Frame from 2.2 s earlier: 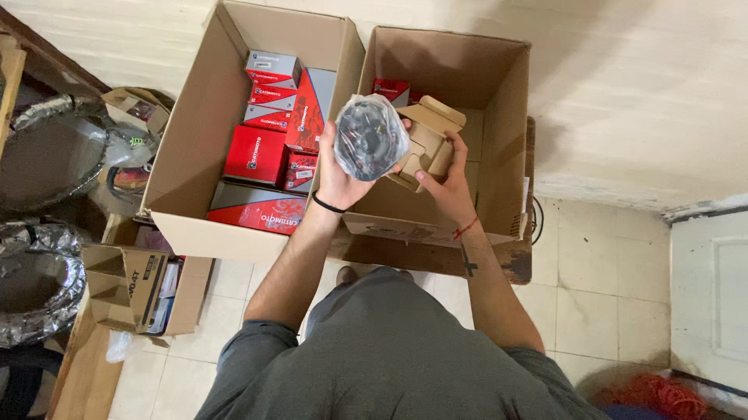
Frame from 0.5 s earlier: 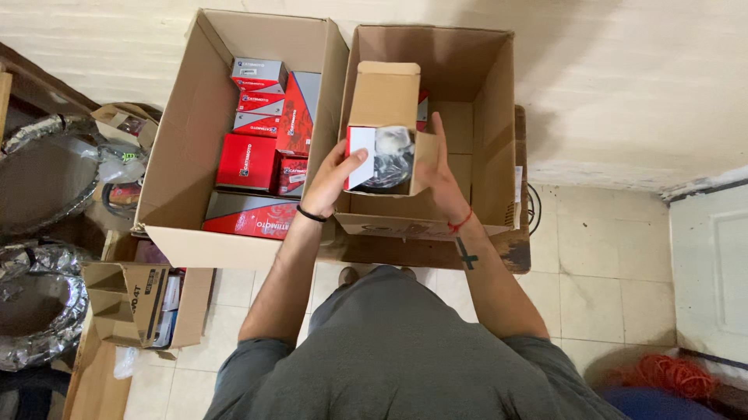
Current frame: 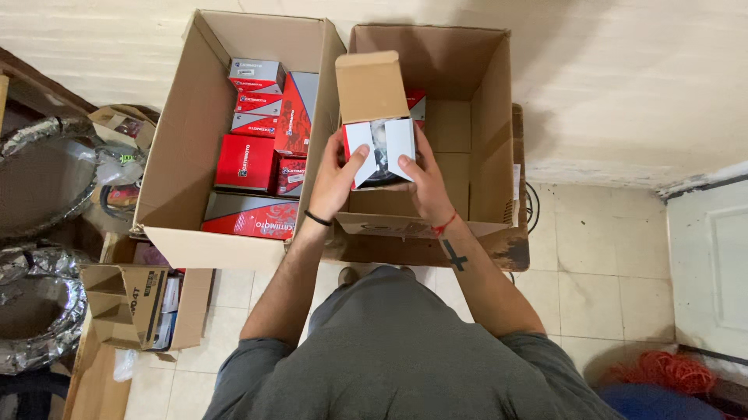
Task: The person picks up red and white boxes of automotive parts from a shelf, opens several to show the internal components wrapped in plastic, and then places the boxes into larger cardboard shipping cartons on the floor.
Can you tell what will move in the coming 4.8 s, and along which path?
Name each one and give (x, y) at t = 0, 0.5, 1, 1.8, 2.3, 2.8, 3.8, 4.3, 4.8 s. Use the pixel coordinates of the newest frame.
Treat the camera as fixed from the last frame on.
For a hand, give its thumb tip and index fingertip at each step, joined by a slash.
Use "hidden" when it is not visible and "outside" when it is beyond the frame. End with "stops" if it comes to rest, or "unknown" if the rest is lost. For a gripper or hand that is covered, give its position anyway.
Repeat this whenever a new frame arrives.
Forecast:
small red and grey Catimoto box: (380, 152) (378, 156) (381, 156) (384, 143) (379, 165) (405, 138) (414, 84) (413, 97) (412, 100)
left hand: (368, 148)/(354, 131) (342, 132)/(350, 105) (372, 185)/(381, 163) (369, 165)/(343, 133) (366, 186)/(353, 146) (363, 157)/(358, 133) (349, 164)/(331, 135) (348, 167)/(341, 143) (355, 167)/(347, 144)
right hand: (395, 154)/(410, 121) (397, 153)/(406, 128) (424, 138)/(397, 133) (408, 153)/(417, 122) (382, 206)/(393, 137) (406, 176)/(427, 116) (414, 115)/(420, 66) (409, 118)/(428, 84) (403, 118)/(428, 100)

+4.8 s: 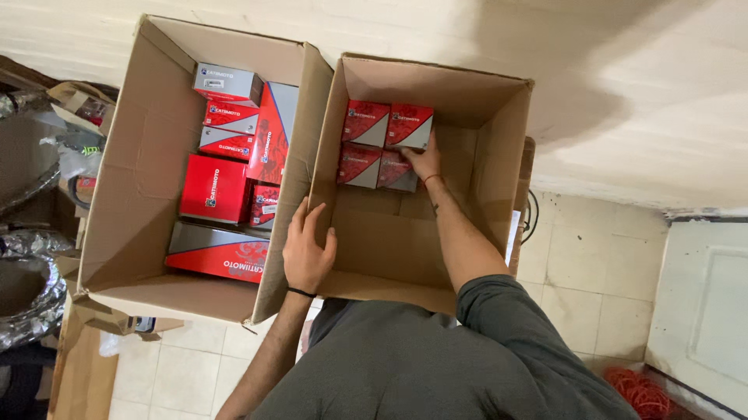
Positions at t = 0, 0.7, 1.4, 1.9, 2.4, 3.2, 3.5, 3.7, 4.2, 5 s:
left hand: (330, 230)/(323, 205) (328, 222)/(323, 205) (307, 291)/(311, 281) outside outside outside outside outside outside outside
right hand: (397, 147)/(429, 125) (450, 113)/(442, 101) (353, 368)/(341, 363) (334, 349)/(335, 339) (314, 373)/(318, 372) outside outside outside outside outside

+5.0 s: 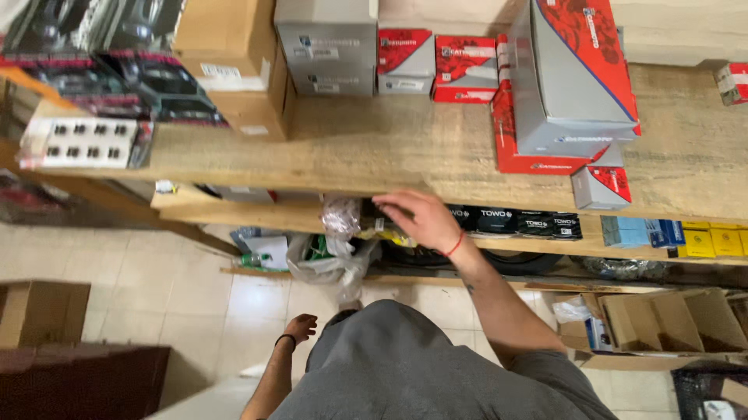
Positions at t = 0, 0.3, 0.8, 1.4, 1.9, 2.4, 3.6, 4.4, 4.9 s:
small red and grey Catimoto box: (404, 60) (404, 60) (409, 61) (412, 71) (396, 154) (397, 158) (631, 353) outside outside
left hand: (322, 315)/(321, 313) (302, 280)/(304, 279) (318, 273)/(320, 277) (324, 265)/(327, 268) (316, 275)/(317, 276) (306, 285)/(308, 286) (575, 348)/(627, 325) outside outside
right hand: (388, 208)/(375, 201) (410, 133)/(402, 122) (415, 91)/(412, 77) (416, 104)/(417, 95) (402, 189)/(402, 185) (358, 179)/(422, 164) (576, 340)/(693, 378) outside outside

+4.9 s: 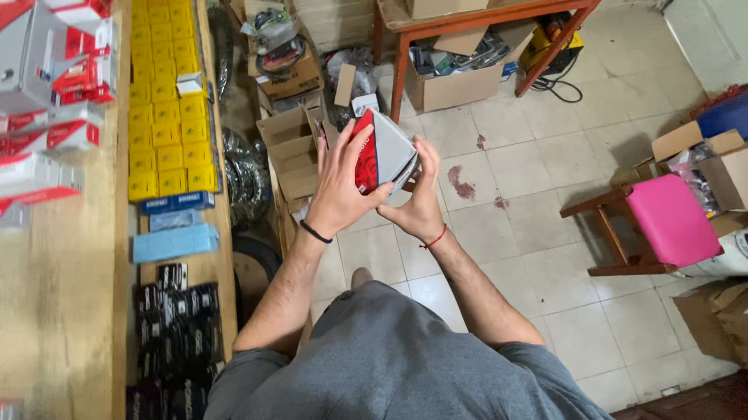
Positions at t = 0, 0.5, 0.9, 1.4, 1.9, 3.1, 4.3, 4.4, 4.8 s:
small red and grey Catimoto box: (383, 155) (403, 109) (441, 81) (511, 25) outside outside outside outside outside
left hand: (394, 188)/(370, 129) (397, 138)/(393, 77) (410, 49)/(427, 28) (500, 54)/(503, 38) outside outside outside outside outside
right hand: (379, 198)/(421, 141) (385, 150)/(433, 100) (422, 117)/(482, 69) (489, 62)/(556, 15) (502, 30)/outside outside outside outside outside

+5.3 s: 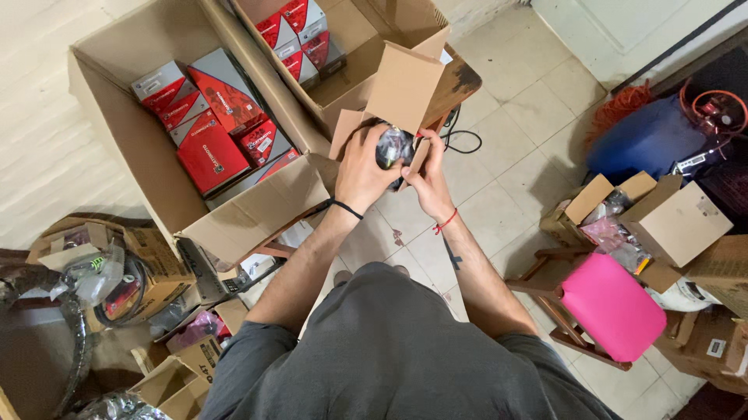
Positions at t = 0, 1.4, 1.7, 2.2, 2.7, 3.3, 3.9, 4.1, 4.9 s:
small red and grey Catimoto box: (392, 148) (413, 157) (410, 155) (403, 158) (389, 152) (388, 149) (389, 149) (393, 154) (384, 158)
round metal part in plastic wrap: (393, 147) (380, 152) (394, 159) (373, 150) (384, 148) (389, 148) (392, 149) (396, 153) (396, 158)
left hand: (402, 163)/(387, 127) (340, 133)/(388, 131) (367, 148)/(395, 143) (387, 164)/(365, 120) (392, 172)/(384, 127) (394, 176)/(391, 139) (399, 168)/(383, 121) (388, 162)/(384, 120) (373, 161)/(359, 140)
right hand: (401, 172)/(419, 130) (430, 159)/(442, 140) (431, 160)/(440, 137) (421, 160)/(433, 139) (404, 162)/(416, 137) (403, 164)/(419, 135) (405, 155)/(419, 129) (415, 148)/(430, 122) (398, 169)/(427, 110)

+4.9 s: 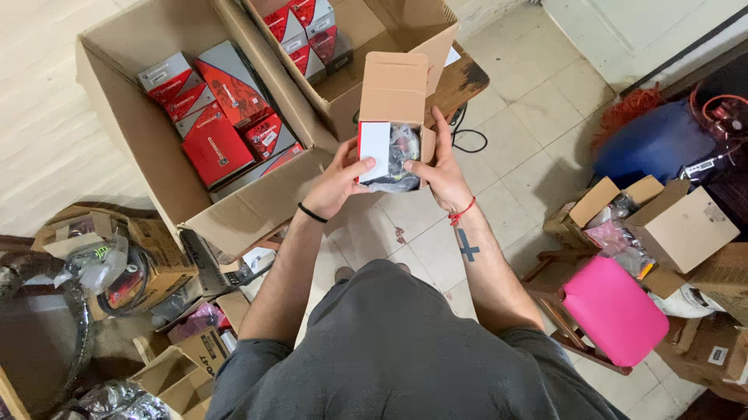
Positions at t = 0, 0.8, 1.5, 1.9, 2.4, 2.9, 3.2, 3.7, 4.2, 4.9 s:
small red and grey Catimoto box: (389, 155) (388, 150) (395, 145) (403, 146) (412, 145) (424, 130) (410, 116) (365, 56) outside (301, 50)
round metal part in plastic wrap: (401, 155) (393, 179) hidden hidden hidden hidden hidden hidden hidden hidden
left hand: (378, 158)/(364, 136) (387, 160)/(353, 126) (388, 172)/(391, 149) (397, 162)/(405, 150) (410, 169)/(421, 157) (423, 165)/(433, 140) (400, 145)/(411, 125) (361, 84)/(370, 73) (308, 40)/(293, 4) (306, 66)/(277, 57)
right hand: (403, 167)/(434, 107) (402, 156)/(418, 119) (450, 129)/(404, 134) (433, 143)/(411, 140) (437, 144)/(427, 130) (448, 132)/(439, 113) (430, 123)/(436, 93) (380, 104)/(364, 30) (334, 33)/outside (325, 66)/(317, 42)

